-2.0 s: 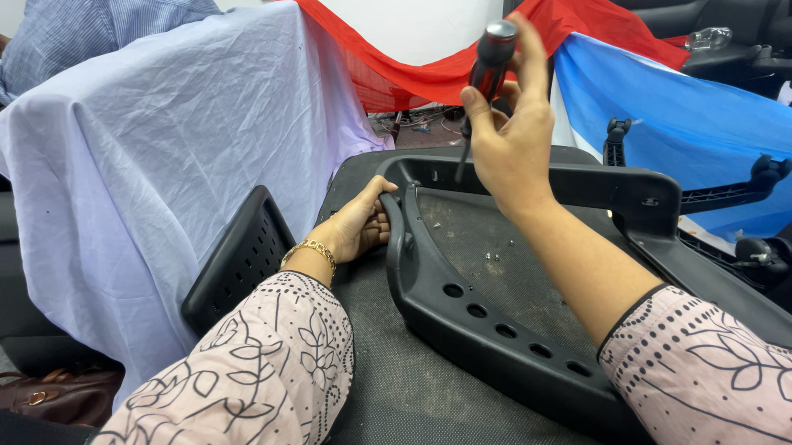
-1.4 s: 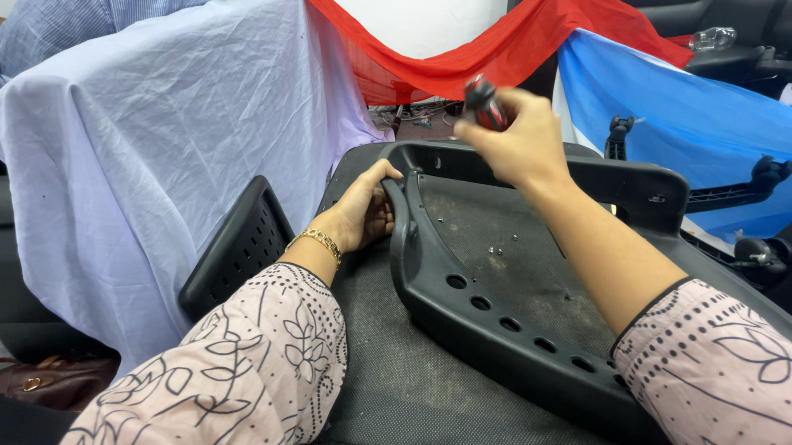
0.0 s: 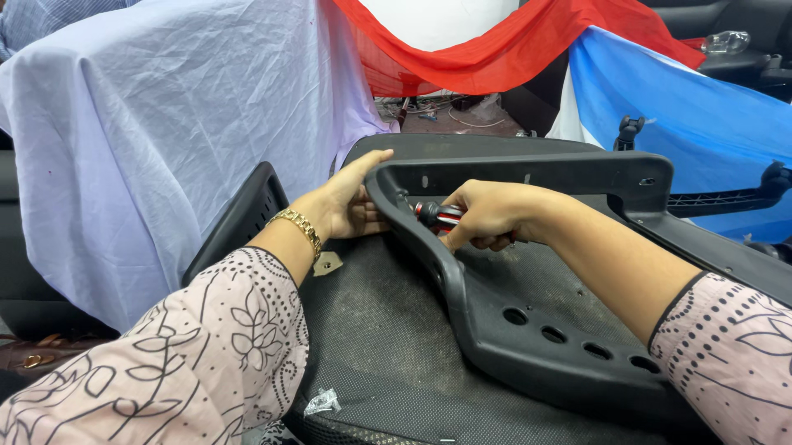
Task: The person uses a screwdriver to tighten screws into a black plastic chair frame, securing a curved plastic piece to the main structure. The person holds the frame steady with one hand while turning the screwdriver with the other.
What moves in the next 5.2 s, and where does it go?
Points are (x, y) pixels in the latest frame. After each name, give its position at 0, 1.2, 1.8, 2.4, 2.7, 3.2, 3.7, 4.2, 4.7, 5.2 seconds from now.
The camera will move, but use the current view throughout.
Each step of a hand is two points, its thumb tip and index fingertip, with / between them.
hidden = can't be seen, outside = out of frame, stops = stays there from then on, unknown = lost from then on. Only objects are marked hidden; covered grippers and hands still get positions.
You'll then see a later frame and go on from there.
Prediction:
red and black screwdriver: (442, 216) (459, 113) (430, 100) (447, 103) (444, 103) (429, 98) (406, 97) (454, 116) (452, 118) (433, 127)
black plastic chair frame with curved armrest: (507, 331) (507, 326) (507, 325) (503, 326) (503, 327) (506, 324) (506, 323) (506, 329) (546, 339) (539, 346)
left hand: (389, 151)/(395, 189) (391, 156)/(412, 197) (385, 173)/(404, 202) (383, 174)/(406, 206) (381, 177)/(401, 209) (386, 170)/(376, 208) (381, 172)/(385, 203) (392, 188)/(406, 204) (398, 203)/(406, 222) (391, 193)/(383, 222)
right hand: (436, 254)/(445, 245) (453, 96)/(481, 75) (414, 83)/(451, 31) (431, 87)/(471, 42) (428, 85)/(468, 36) (410, 81)/(447, 30) (389, 80)/(413, 22) (434, 101)/(478, 51) (434, 79)/(470, 34) (410, 108)/(461, 47)

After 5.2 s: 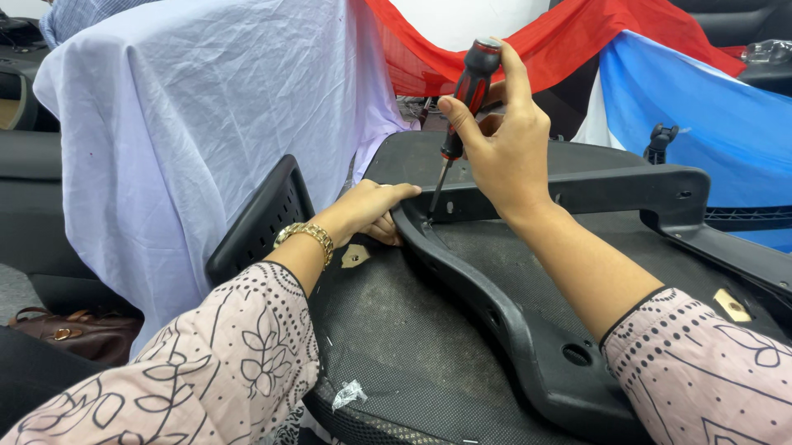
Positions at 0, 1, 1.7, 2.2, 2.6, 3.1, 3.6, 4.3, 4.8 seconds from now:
red and black screwdriver: (460, 121) (494, 82) (467, 104) (435, 104) (450, 107) (443, 108) (450, 114) (435, 116) (447, 121)
left hand: (413, 186)/(403, 215) (411, 172)/(420, 201) (406, 156)/(428, 205) (405, 159)/(427, 202) (408, 164)/(424, 201) (411, 165)/(426, 199) (410, 172)/(423, 204) (413, 174)/(422, 208) (419, 177)/(424, 209)
right hand: (439, 101)/(494, 42) (491, 34)/(543, 6) (445, 82)/(508, 24) (410, 85)/(456, 14) (425, 79)/(482, 19) (421, 85)/(469, 17) (430, 92)/(481, 34) (411, 103)/(434, 71) (441, 110)/(472, 40)

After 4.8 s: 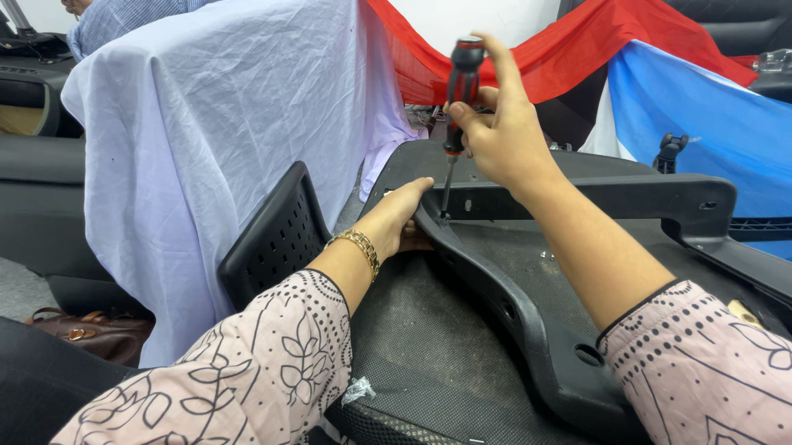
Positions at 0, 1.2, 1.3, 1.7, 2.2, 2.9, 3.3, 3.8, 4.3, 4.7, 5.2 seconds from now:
red and black screwdriver: (457, 121) (446, 119) (444, 123) (463, 128) (490, 117) (495, 112) (493, 110) (486, 111) (493, 111) (496, 110) (487, 111)
black plastic chair frame with curved armrest: (561, 349) (554, 340) (563, 345) (572, 367) (588, 358) (588, 352) (587, 350) (592, 351) (587, 349) stops
left hand: (429, 178)/(434, 210) (430, 178)/(435, 206) (439, 179)/(438, 209) (440, 195)/(454, 228) (453, 185)/(460, 216) (452, 187)/(460, 210) stops
right hand: (451, 110)/(482, 40) (425, 104)/(444, 29) (424, 110)/(440, 32) (432, 126)/(469, 49) (462, 117)/(507, 29) (476, 112)/(520, 23) (474, 106)/(511, 30) (467, 104)/(504, 23) (476, 108)/(516, 23) (479, 104)/(520, 23) (467, 106)/(504, 24)

